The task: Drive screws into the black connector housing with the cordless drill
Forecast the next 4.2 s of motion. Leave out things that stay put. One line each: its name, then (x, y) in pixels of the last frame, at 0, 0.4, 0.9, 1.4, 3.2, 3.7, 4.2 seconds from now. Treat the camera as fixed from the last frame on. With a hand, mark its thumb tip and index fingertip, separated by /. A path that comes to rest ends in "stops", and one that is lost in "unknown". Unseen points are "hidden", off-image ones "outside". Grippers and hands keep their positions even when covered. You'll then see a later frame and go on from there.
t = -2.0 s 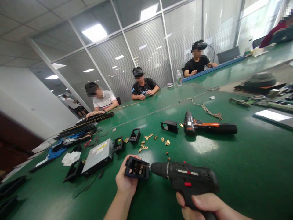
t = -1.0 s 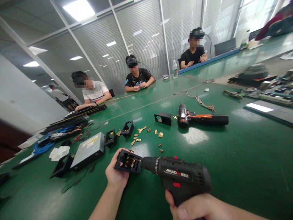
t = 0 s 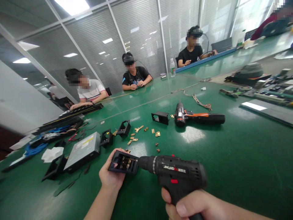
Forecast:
right hand: (184, 213)/(167, 202) (182, 209)/(168, 200) (178, 216)/(167, 205) (182, 202)/(169, 196) unknown

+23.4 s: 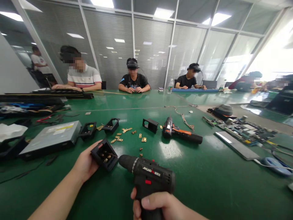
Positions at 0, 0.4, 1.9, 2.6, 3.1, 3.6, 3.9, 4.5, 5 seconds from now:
black connector housing: (105, 155) (106, 155) (100, 153) (98, 155) (102, 153) (103, 153) (105, 153) (107, 152) (108, 152)
black cordless drill with red switches: (150, 176) (150, 176) (117, 202) (121, 199) (121, 192) (120, 193) (120, 191) (120, 192) (120, 194)
left hand: (102, 145)/(106, 141) (100, 142)/(105, 141) (101, 141)/(105, 143) (83, 136)/(107, 138) (105, 143)/(107, 139) (104, 143)/(108, 139) (106, 144)/(109, 141) (111, 143)/(116, 142) (110, 151)/(115, 143)
right hand: (146, 204)/(132, 196) (144, 209)/(131, 195) outside outside outside outside outside outside outside

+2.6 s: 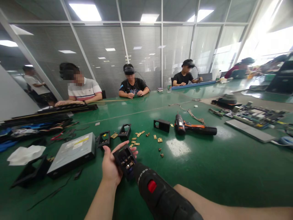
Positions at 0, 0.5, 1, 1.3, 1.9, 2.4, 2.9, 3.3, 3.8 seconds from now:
black connector housing: (125, 160) (128, 158) (130, 158) (131, 157) stops
black cordless drill with red switches: (161, 197) (158, 191) (157, 193) (156, 190) (154, 192) (155, 193) (154, 193) (161, 190) (166, 189)
left hand: (109, 144)/(128, 143) (130, 148)/(128, 144) (129, 148)/(129, 144) (131, 148)/(131, 145) (134, 147)/(137, 146) (136, 154)/(137, 147) (138, 155)/(138, 149) (138, 154)/(137, 147) (136, 158)/(136, 148)
right hand: outside outside outside outside/(163, 219) outside outside outside outside/(150, 211) outside

